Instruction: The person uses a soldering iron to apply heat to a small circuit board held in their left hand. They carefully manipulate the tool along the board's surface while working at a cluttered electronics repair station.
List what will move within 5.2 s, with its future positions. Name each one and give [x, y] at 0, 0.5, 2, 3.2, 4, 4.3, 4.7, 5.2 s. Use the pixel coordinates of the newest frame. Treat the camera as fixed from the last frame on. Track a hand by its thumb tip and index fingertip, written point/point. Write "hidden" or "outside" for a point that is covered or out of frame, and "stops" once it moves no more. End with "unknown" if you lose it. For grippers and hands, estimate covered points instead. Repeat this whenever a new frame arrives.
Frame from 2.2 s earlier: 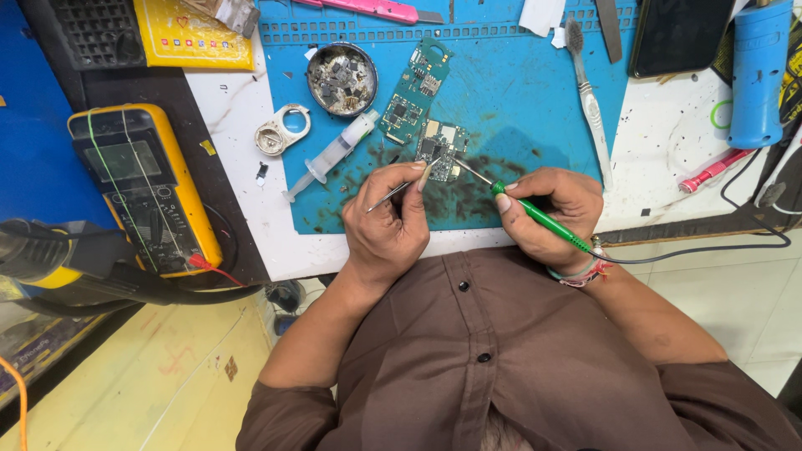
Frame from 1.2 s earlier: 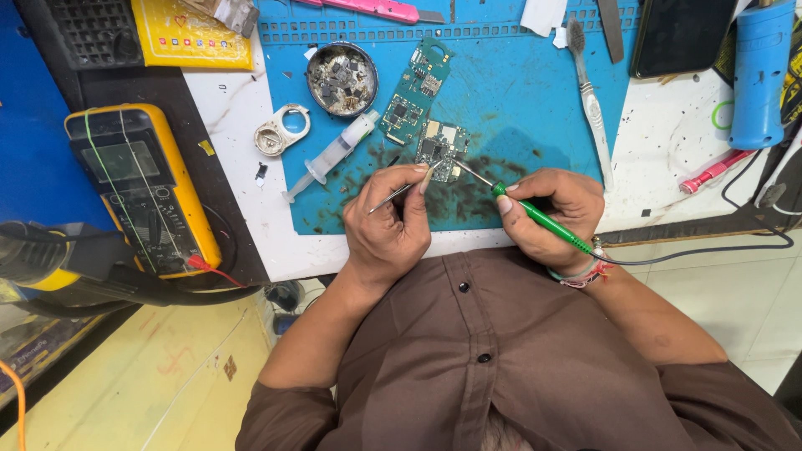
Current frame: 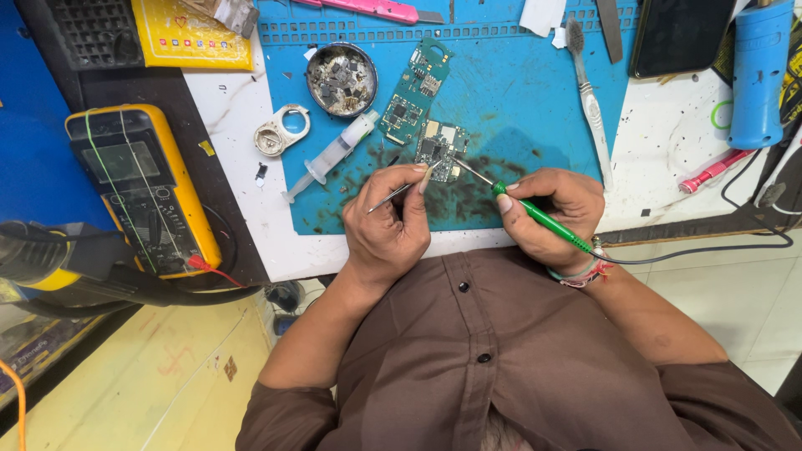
green-handled soldering iron: [521, 203] [522, 204] [522, 204] [521, 205] [522, 204] [522, 204] [522, 204] [546, 193]
right hand: [505, 197]/[515, 192] [506, 197]/[515, 192] [505, 197]/[515, 192] [503, 197]/[514, 192] [504, 197]/[516, 192] [506, 197]/[516, 193] [505, 196]/[515, 193] [526, 187]/[524, 167]

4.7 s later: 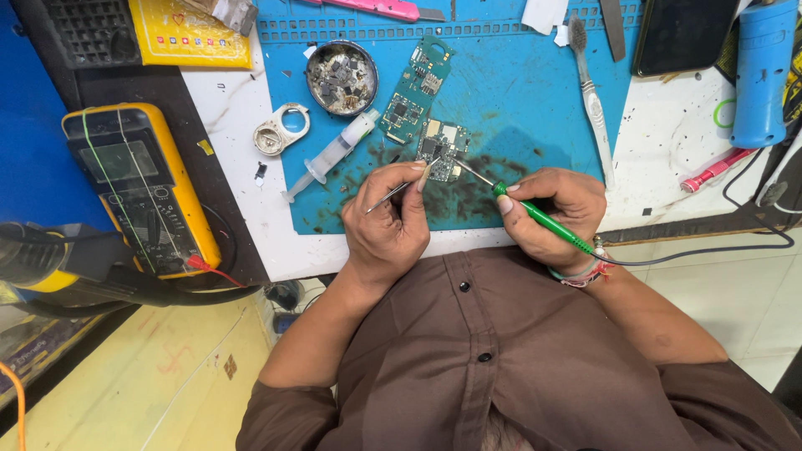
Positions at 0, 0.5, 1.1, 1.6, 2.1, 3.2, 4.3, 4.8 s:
green-handled soldering iron: [523, 204] [546, 193] [459, 144] [516, 182] [514, 220] stops
metal tweezers: [403, 185] [397, 186] [373, 187] [395, 195] [408, 198] [408, 204] stops
left hand: [418, 178]/[413, 170] [416, 175]/[409, 167] [395, 182]/[382, 173] [413, 190]/[405, 182] [424, 190]/[418, 184] stops
right hand: [505, 196]/[515, 193] [527, 188]/[524, 167] [451, 176]/[438, 125] [499, 185]/[502, 150] [498, 213]/[514, 205] [490, 217]/[504, 209] stops

